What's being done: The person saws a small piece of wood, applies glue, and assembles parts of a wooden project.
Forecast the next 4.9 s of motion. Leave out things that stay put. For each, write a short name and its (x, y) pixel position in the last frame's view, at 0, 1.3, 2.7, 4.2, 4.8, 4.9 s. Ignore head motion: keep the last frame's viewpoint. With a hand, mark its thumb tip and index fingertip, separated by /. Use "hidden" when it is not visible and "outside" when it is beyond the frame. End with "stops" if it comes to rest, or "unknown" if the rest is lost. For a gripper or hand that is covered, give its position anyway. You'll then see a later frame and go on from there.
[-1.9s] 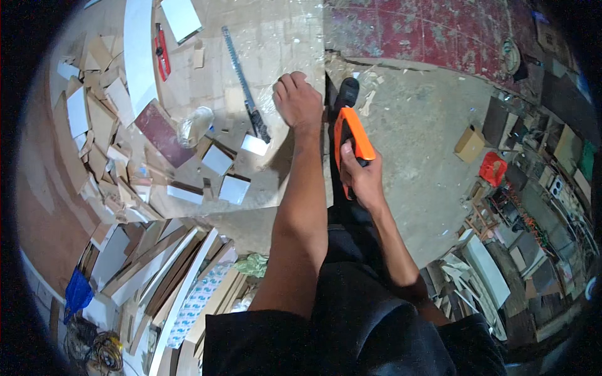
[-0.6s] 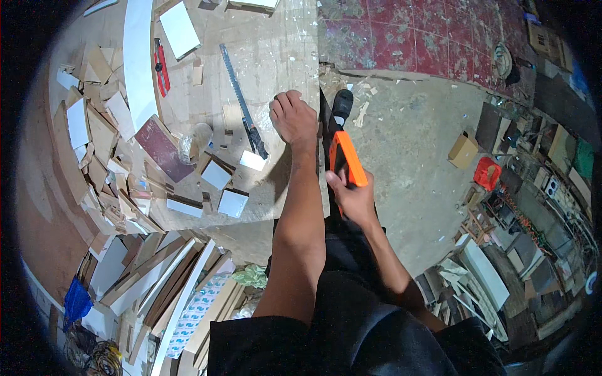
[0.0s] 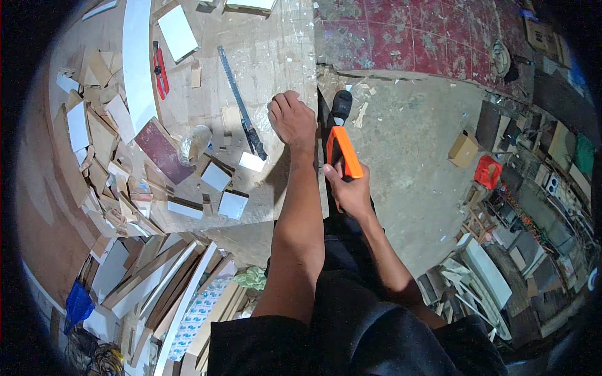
hand saw with orange handle: (338, 148) (340, 145) (334, 120) stops
right hand: (324, 171)/(338, 182) (328, 167)/(340, 178) (320, 123)/(321, 138) (320, 123)/(323, 137) stops

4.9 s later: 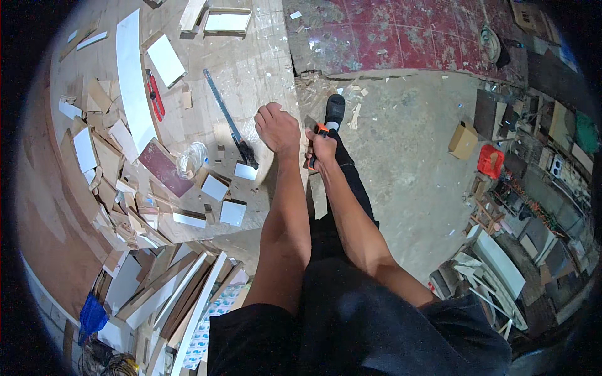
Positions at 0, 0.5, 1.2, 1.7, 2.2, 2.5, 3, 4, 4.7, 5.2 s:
hand saw with orange handle: (320, 129) (314, 126) (318, 132) (322, 133) (369, 121) (386, 119) (399, 144) (395, 164) (366, 171) (345, 155)
rectangular white-faced board piece: hidden hidden hidden hidden hidden (290, 132) (283, 141) (275, 132) (263, 114) (263, 114)
small white-faced plywood block: (304, 146) (306, 138) (301, 144) (313, 148) (367, 151) (375, 167) (388, 182) (384, 187) (348, 189) (303, 160)
left hand: (282, 112)/(278, 107) (280, 114)/(277, 108) (277, 115)/(274, 108) (281, 113)/(277, 107) (279, 111)/(276, 104) (277, 98)/(274, 95) (289, 147)/(285, 131) (286, 140)/(283, 109) (339, 189)/(343, 180) (306, 156)/(306, 149)
right hand: (306, 130)/(312, 138) (308, 133)/(309, 136) (302, 133)/(309, 139) (313, 142)/(314, 152) (363, 156)/(363, 153) (369, 175)/(370, 166) (380, 190)/(382, 179) (380, 193)/(381, 189) (344, 195)/(348, 187) (337, 171)/(334, 174)

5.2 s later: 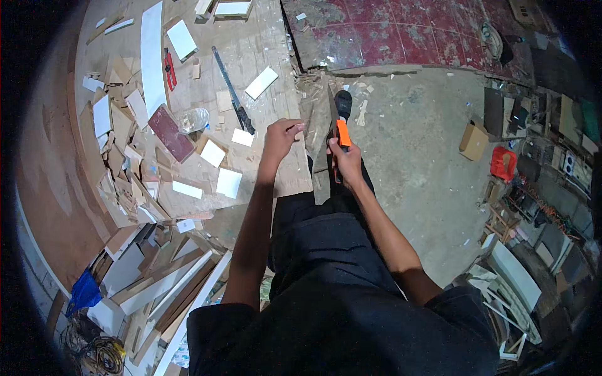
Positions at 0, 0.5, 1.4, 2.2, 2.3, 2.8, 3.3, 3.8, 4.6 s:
hand saw with orange handle: (339, 124) (333, 136) (318, 135) (316, 136) (316, 136) (315, 136) (312, 135) (316, 136) (322, 130)
right hand: (331, 140)/(329, 144) (323, 161)/(334, 170) (315, 162)/(323, 174) unknown

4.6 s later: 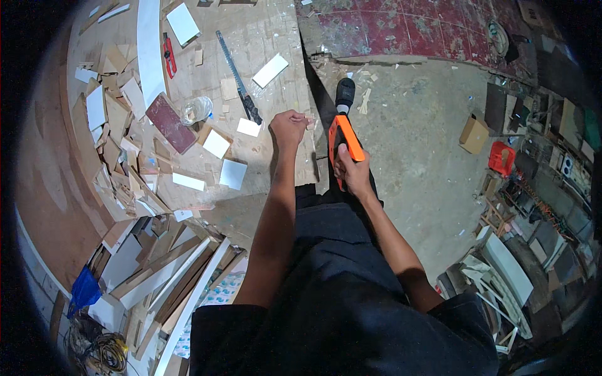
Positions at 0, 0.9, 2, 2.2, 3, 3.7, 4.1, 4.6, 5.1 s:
hand saw with orange handle: (335, 122) (327, 124) (327, 123) (327, 121) (328, 123) (328, 110) (351, 137) (364, 148) (337, 149)
small white-faced plywood block: (309, 122) (309, 120) (309, 120) (308, 119) (309, 120) (309, 118) (307, 121) (310, 137) (277, 214)
left hand: (309, 121)/(302, 119) (309, 119)/(303, 116) (307, 119)/(302, 116) (308, 120)/(304, 117) (306, 119)/(302, 117) (305, 118)/(304, 117) (308, 125)/(307, 117) (310, 141)/(309, 131) (283, 214)/(282, 209)
right hand: (341, 145)/(340, 159) (330, 148)/(332, 162) (330, 147)/(332, 161) (326, 146)/(328, 159) (332, 146)/(331, 160) (324, 134)/(325, 148) (347, 161)/(350, 172) (355, 182)/(364, 186) (334, 209)/(347, 208)

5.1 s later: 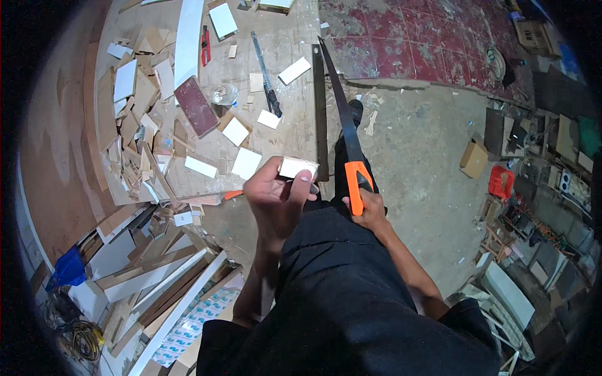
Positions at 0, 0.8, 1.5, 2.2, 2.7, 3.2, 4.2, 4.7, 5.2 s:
hand saw with orange handle: (350, 141) (328, 126) (306, 83) (298, 83) stops
small white-faced plywood block: (298, 169) (276, 172) (256, 186) (255, 195) (324, 171) (347, 165) (264, 202) (238, 211) (215, 202)
left hand: (305, 168)/(303, 167) (287, 180)/(287, 169) (248, 195)/(261, 181) (252, 199)/(264, 177) (340, 176)/(329, 156) (345, 177)/(337, 153) (256, 211)/(271, 204) (238, 208)/(248, 203) (216, 209)/(223, 204)
right hand: (344, 200)/(356, 200) (331, 189)/(343, 189) (308, 143)/(306, 131) (285, 215)/(275, 197) (350, 180)/(355, 174) (352, 184)/(351, 186) (275, 213)/(275, 207) (247, 216)/(238, 203) (245, 137)/(252, 123)

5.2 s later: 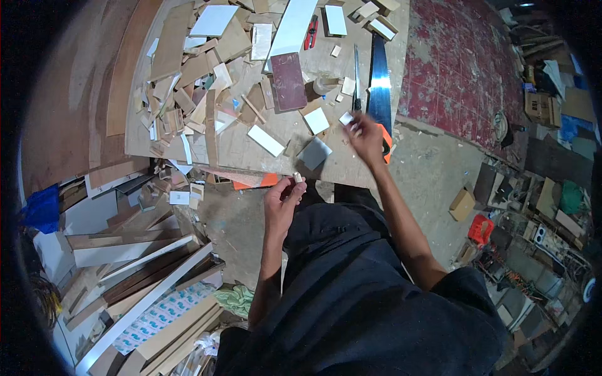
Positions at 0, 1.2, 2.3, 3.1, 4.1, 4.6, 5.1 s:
small white-faced plywood block: (297, 179) (299, 206) (364, 189) (379, 181) (380, 163) (378, 164) (370, 179)
wooden glue stick: (322, 87) (354, 85) (435, 197) (418, 170) (418, 155) (414, 155) (407, 173)
left hand: (301, 184)/(302, 183) (316, 221)/(296, 185) (378, 226)/(365, 159) (381, 229)/(367, 145) (384, 206)/(361, 145) (383, 192)/(355, 145) (367, 207)/(350, 157)
right hand: (338, 129)/(345, 120) (387, 82)/(378, 85) (470, 207)/(472, 182) (462, 188)/(448, 165) (451, 171)/(443, 152) (446, 187)/(451, 182) (445, 207)/(442, 204)

